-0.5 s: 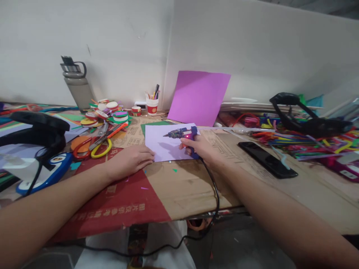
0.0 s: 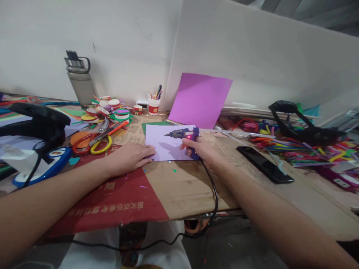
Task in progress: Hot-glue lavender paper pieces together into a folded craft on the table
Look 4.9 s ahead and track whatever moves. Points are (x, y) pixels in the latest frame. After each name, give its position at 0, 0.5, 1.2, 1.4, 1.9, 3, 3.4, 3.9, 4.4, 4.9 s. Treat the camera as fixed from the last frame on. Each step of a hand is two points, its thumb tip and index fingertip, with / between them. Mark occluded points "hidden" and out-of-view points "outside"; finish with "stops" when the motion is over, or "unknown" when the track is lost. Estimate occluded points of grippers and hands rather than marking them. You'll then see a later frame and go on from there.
left hand: (152, 160)/(156, 154) (152, 158)/(156, 154) (152, 157)/(154, 158) (152, 156)/(154, 157) (152, 157)/(154, 157) (152, 157)/(154, 156) (152, 159)/(154, 159) (151, 159)/(156, 158) (151, 159)/(154, 160) (150, 155)/(148, 157)
right hand: (181, 139)/(183, 145) (182, 137)/(183, 144) (181, 138)/(182, 145) (181, 137)/(182, 142) (181, 137)/(182, 142) (182, 139)/(183, 145) (182, 139)/(183, 145) (179, 139)/(181, 145) (179, 138)/(181, 146) (180, 144)/(182, 154)

